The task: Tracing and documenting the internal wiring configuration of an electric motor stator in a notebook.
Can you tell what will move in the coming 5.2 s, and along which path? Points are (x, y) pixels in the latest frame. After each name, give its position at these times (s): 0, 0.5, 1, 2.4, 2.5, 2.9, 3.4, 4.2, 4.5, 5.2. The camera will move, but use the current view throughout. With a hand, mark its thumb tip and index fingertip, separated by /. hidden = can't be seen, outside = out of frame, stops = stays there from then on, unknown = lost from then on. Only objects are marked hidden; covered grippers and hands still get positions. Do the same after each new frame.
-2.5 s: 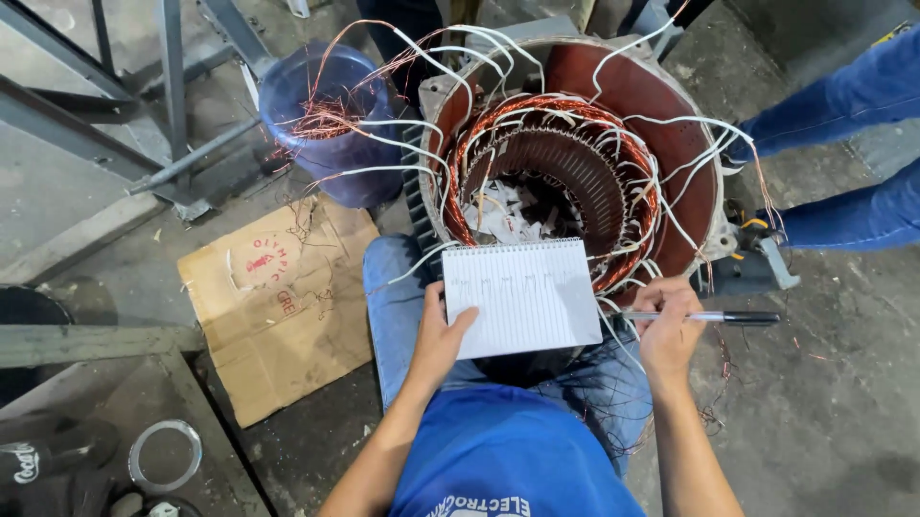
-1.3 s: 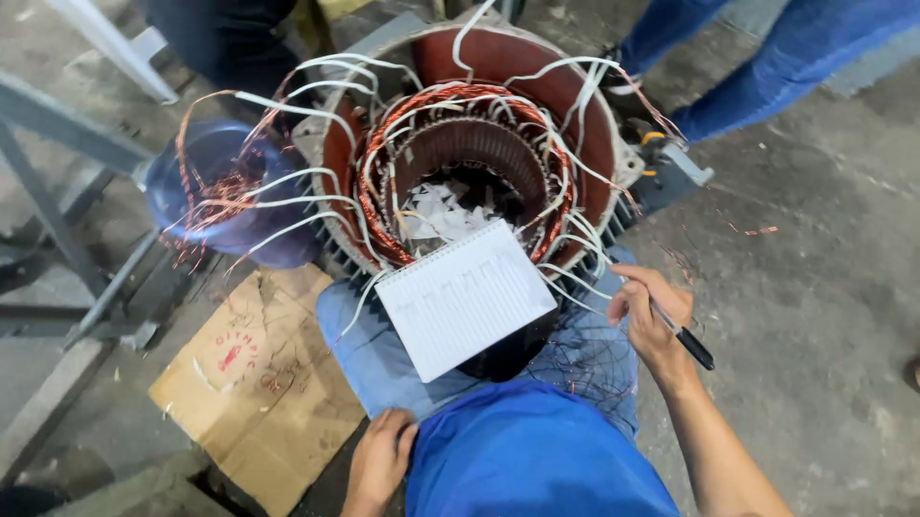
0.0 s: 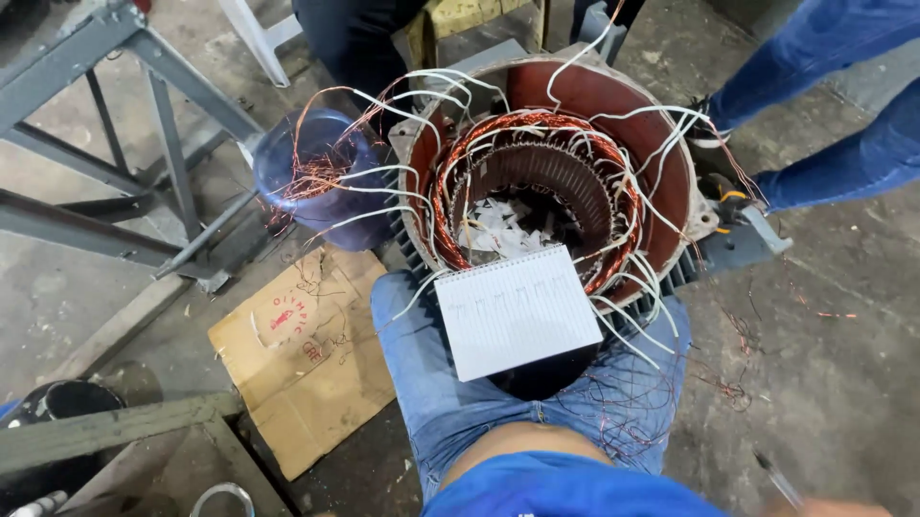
white spiral notebook: (517, 312) (517, 312) (517, 298) (759, 184) (759, 179) (755, 180) (753, 180) (754, 170) (713, 179) (703, 202)
black-capped ballpoint pen: (793, 498) (673, 355) (611, 297) (819, 253) (816, 253) (818, 268) (814, 265) (831, 266) (777, 268) (673, 208)
right hand: (711, 488)/(707, 479) (629, 338)/(628, 324) (578, 265)/(588, 238) (817, 222)/(853, 205) (807, 223)/(853, 204) (801, 233)/(842, 207) (793, 237)/(836, 214) (799, 226)/(834, 209) (760, 233)/(788, 217) (675, 172)/(680, 182)

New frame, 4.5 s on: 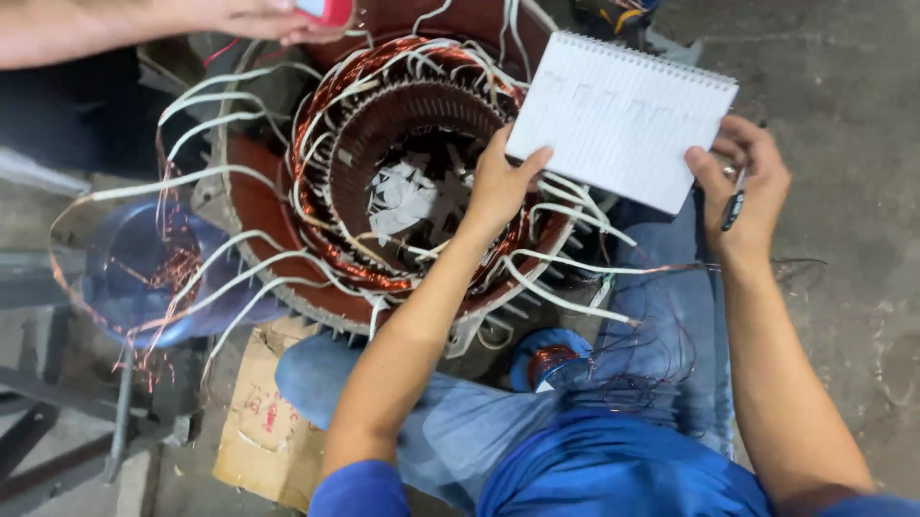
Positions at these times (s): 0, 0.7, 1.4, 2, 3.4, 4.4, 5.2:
white spiral notebook: (621, 122) (630, 127) (636, 126) stops
black-capped ballpoint pen: (739, 190) (596, 187) (577, 175) stops
left hand: (543, 156)/(524, 131) (552, 159)/(545, 127) (555, 160)/(548, 122) (557, 162)/(552, 125) (555, 164)/(548, 129) stops
right hand: (702, 158)/(723, 123) (576, 146)/(588, 152) (568, 136)/(575, 140) (576, 142)/(579, 141) (579, 134)/(581, 136) (575, 133)/(576, 135) (573, 139)/(574, 143)

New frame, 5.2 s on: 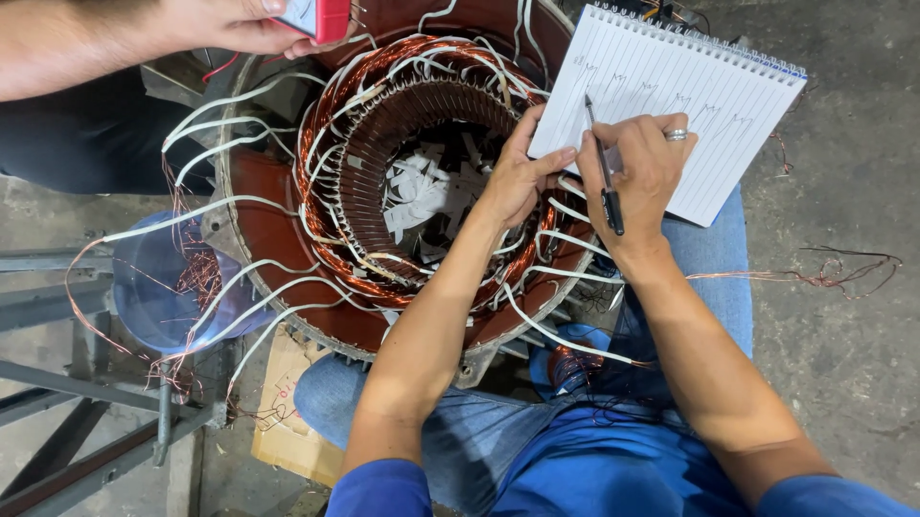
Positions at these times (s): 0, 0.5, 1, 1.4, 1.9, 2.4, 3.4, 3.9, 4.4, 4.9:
white spiral notebook: (667, 113) (664, 113) (663, 113) (661, 113) (658, 113) (657, 113) (634, 109) stops
black-capped ballpoint pen: (604, 165) (617, 172) (628, 176) (627, 176) (624, 174) (621, 174) (589, 93) (580, 94) (576, 100) (574, 114)
left hand: (573, 147)/(562, 107) (572, 149)/(562, 106) (572, 149)/(564, 106) (571, 148)/(562, 105) (570, 148)/(562, 106) (571, 147)/(564, 105) (522, 156)/(521, 137) (396, 256)/(382, 250) (385, 251)/(381, 235) (362, 267)/(368, 267)
right hand: (590, 126)/(591, 131) (608, 134)/(606, 142) (622, 139)/(619, 146) (620, 138)/(617, 144) (618, 139)/(615, 145) (616, 138)/(615, 142) (553, 95)/(546, 82) (552, 88)/(548, 83) (546, 92)/(542, 87) (543, 109)/(539, 102)

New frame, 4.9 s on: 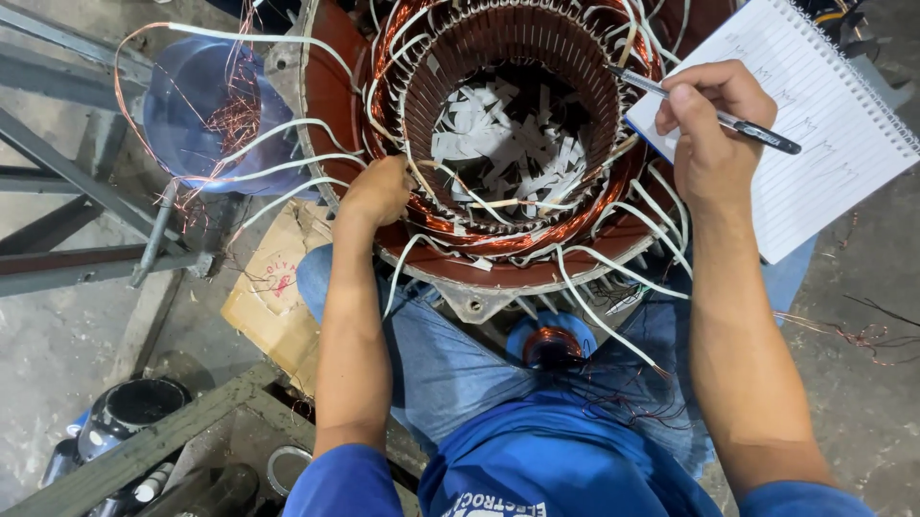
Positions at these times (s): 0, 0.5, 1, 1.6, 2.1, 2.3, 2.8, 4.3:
black-capped ballpoint pen: (704, 111) (704, 103) (669, 124) (656, 138) (663, 134) (664, 131) (662, 132) (686, 131)
left hand: (398, 186)/(403, 188) (401, 179)/(417, 174) (399, 182)/(422, 176) (419, 169)/(426, 147) (417, 171)/(432, 150) (416, 166)/(434, 168) (416, 162)/(430, 165) (491, 99)/(506, 84)
right hand: (676, 93)/(674, 84) (675, 86)/(671, 79) (632, 110)/(630, 106) (621, 120)/(617, 124) (626, 113)/(623, 116) (628, 110)/(625, 115) (626, 111)/(621, 116) (661, 114)/(650, 111)

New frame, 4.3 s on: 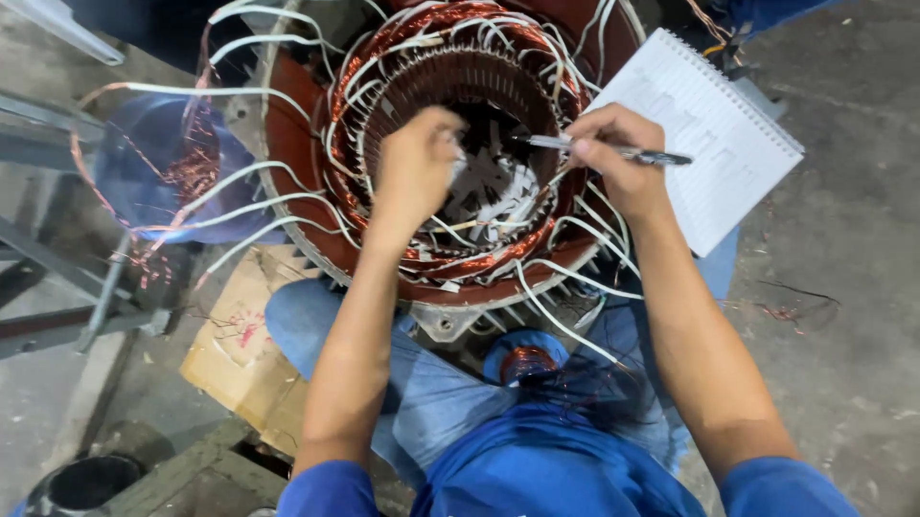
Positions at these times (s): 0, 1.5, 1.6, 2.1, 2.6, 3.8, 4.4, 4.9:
white spiral notebook: (684, 141) (662, 134) (664, 135) (668, 136) (670, 134) (663, 130) (631, 129) (645, 142)
black-capped ballpoint pen: (604, 149) (693, 177) (693, 176) (692, 174) (695, 174) (707, 170) (762, 171) (660, 170)
left hand: (437, 140)/(449, 125) (607, 149)/(604, 125) (607, 149)/(605, 124) (601, 154)/(602, 110) (601, 155)/(600, 109) (596, 153)/(594, 106) (572, 154)/(577, 114) (575, 150)/(586, 126)
right hand: (581, 137)/(572, 136) (654, 129)/(668, 156) (654, 130)/(668, 156) (651, 135)/(667, 149) (652, 136)/(668, 151) (657, 138)/(675, 150) (722, 129)/(738, 143) (614, 128)/(629, 153)

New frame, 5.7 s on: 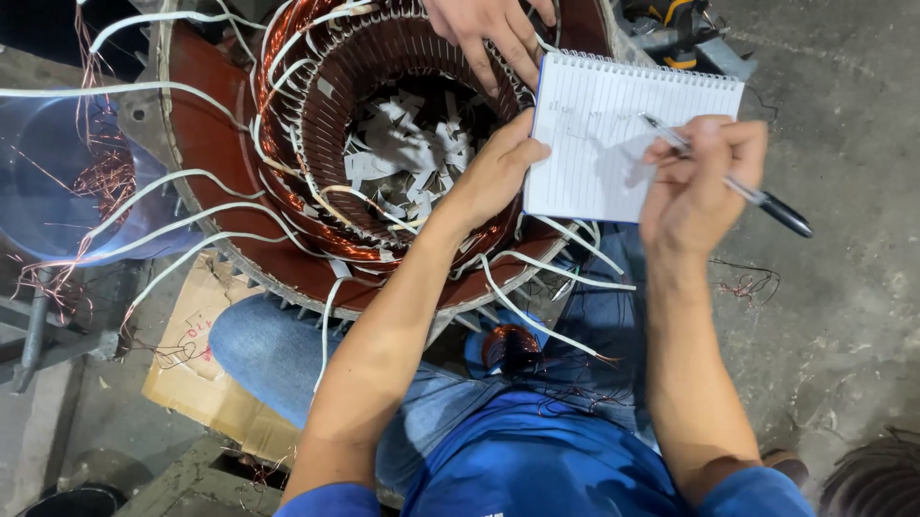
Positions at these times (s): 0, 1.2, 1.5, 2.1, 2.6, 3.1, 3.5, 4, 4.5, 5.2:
white spiral notebook: (632, 138) (624, 124) stops
black-capped ballpoint pen: (726, 175) (680, 192) (681, 189) (684, 192) (703, 197) (718, 195) (705, 198) (693, 184) stops
left hand: (542, 153)/(560, 110) (551, 162)/(550, 88) (550, 160)/(549, 88) (547, 159)/(543, 82) stops
right hand: (697, 124)/(707, 143) (642, 154)/(661, 165) (644, 151)/(661, 164) (650, 154)/(665, 166) (670, 157)/(684, 168) (684, 151)/(699, 162) (670, 150)/(686, 166) (660, 141)/(674, 158) stops

